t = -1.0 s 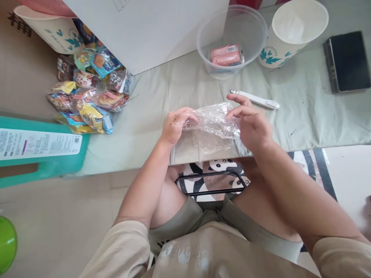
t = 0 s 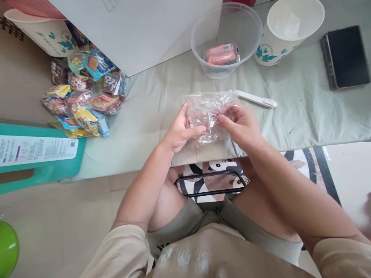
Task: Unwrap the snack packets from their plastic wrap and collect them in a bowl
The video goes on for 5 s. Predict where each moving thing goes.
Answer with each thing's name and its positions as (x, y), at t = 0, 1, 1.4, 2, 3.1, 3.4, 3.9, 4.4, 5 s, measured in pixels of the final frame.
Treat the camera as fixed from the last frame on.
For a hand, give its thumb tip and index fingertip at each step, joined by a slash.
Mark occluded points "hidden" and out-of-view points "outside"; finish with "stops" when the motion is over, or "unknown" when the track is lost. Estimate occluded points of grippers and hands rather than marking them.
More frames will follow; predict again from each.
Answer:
clear plastic wrap sheet: (210, 116) (214, 111) (215, 110) (223, 108) (205, 119) (209, 117) (207, 124) (212, 110) (214, 111)
left hand: (204, 127)/(199, 106) (194, 123)/(190, 111) (192, 115)/(192, 112) (199, 121)/(194, 133) (196, 118)/(195, 113) (199, 120)/(196, 120) (186, 109)/(189, 117) (191, 113)/(185, 102) (220, 114)/(214, 104)
right hand: (216, 118)/(219, 118) (228, 97)/(233, 104) (232, 97)/(233, 102) (244, 93)/(237, 93) (212, 118)/(215, 120) (213, 113)/(219, 112) (227, 117)/(220, 124) (214, 120)/(222, 119) (215, 118)/(220, 110)

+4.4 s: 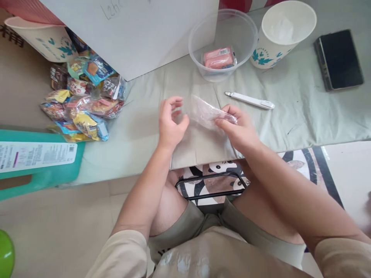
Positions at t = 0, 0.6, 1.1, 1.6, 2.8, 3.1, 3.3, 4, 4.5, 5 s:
clear plastic wrap sheet: (211, 113) (213, 113) (272, 5) hidden hidden hidden hidden hidden hidden hidden
white paper cup with teal leaves: (283, 34) (283, 34) (283, 34) (283, 34) outside outside outside hidden hidden hidden
white paper cup with teal leaves: (46, 41) (46, 41) (46, 41) (46, 41) (46, 41) (46, 41) (46, 41) (46, 41) (25, 47) (139, 49)
left hand: (190, 116)/(184, 105) (218, 117)/(212, 107) (249, 32)/(258, 13) (285, 25)/(311, 10) (333, 2)/outside outside outside (101, 109)/(104, 105) (83, 105)/(93, 100) (126, 104)/(128, 106)
right hand: (213, 122)/(220, 122) (214, 120)/(218, 113) (277, 70)/(278, 71) (321, 53)/(314, 60) outside (338, 1)/outside (316, 34)/(323, 16) (71, 88)/(59, 86) (6, 35)/(27, 47) unknown

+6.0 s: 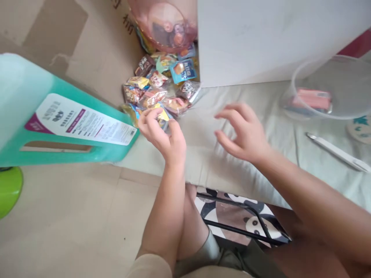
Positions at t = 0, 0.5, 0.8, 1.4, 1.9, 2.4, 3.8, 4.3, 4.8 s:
white utility knife: (338, 152) (338, 152) (338, 152) (338, 152) (338, 152) (338, 152) (335, 155) (305, 159) (327, 149)
bundle of yellow and blue snack packets: (132, 114) (132, 114) (154, 124) (184, 142) (207, 152) (263, 168) (316, 137) (308, 121) (289, 135)
clear plastic wrap sheet: hidden hidden hidden hidden hidden (259, 172) (304, 132) (299, 121) (282, 132)
wrapped yellow cookie packet: (162, 118) (168, 121) (188, 128) (219, 127) stops
wrapped brown cookie packet: (133, 93) (133, 93) (156, 103) (176, 102) stops
left hand: (171, 124)/(165, 112) (169, 127)/(141, 108) (186, 139)/(168, 114) (219, 143)/(217, 123) (213, 152)/(200, 123) (271, 166)/(243, 134) (307, 153)/(294, 123) (293, 141)/(277, 103) (281, 143)/(263, 129)
right hand: (213, 132)/(210, 118) (138, 115)/(140, 107) (163, 121)/(159, 115) (274, 161)/(272, 148) (284, 159)/(278, 151) (292, 165)/(282, 149) (328, 153)/(305, 166) (298, 163)/(284, 175) (325, 155)/(319, 146)

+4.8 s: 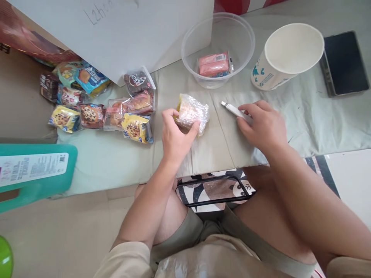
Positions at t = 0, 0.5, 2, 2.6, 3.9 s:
white utility knife: (238, 113) (249, 109) stops
bundle of yellow and blue snack packets: (192, 114) (204, 126) (212, 127) (210, 123) (209, 126)
clear plastic wrap sheet: (194, 112) (198, 124) (206, 125) (205, 122) (203, 153)
left hand: (197, 122)/(177, 115) (183, 114)/(181, 119) (175, 118)/(162, 100) (177, 118)/(172, 111) (191, 125)/(191, 121)
right hand: (240, 118)/(237, 111) (225, 126)/(223, 110) (240, 129)/(241, 101) (239, 120)/(237, 101) (216, 137)/(208, 115)

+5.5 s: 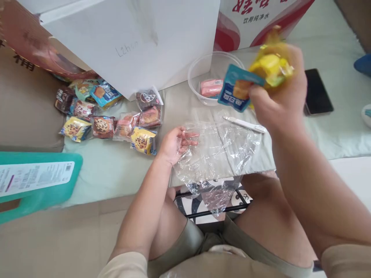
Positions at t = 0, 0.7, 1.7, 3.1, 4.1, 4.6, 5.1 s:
clear plastic wrap sheet: (219, 161) (217, 153) (220, 142) (221, 136) (225, 144) (209, 141) (222, 142)
left hand: (185, 134)/(184, 132) (188, 137)/(185, 138) (176, 115)/(178, 117) (187, 129)/(181, 125) (187, 125)/(174, 131) (187, 123)/(176, 131) (186, 122)/(177, 128)

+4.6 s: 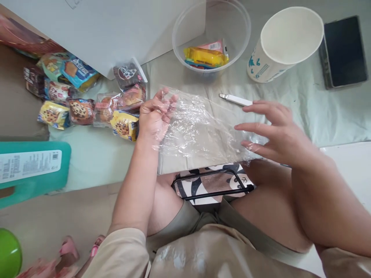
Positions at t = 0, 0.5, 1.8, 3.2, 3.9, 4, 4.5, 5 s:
clear plastic wrap sheet: (200, 125) (216, 127) (207, 123) (210, 133) (207, 131) (207, 128) (204, 120) (207, 119)
left hand: (172, 104)/(162, 114) (172, 103)/(163, 111) (177, 104)/(174, 103) (182, 129)/(171, 83) (175, 122)/(164, 83) (175, 117)/(162, 83) (175, 116)/(160, 84) (172, 111)/(158, 83)

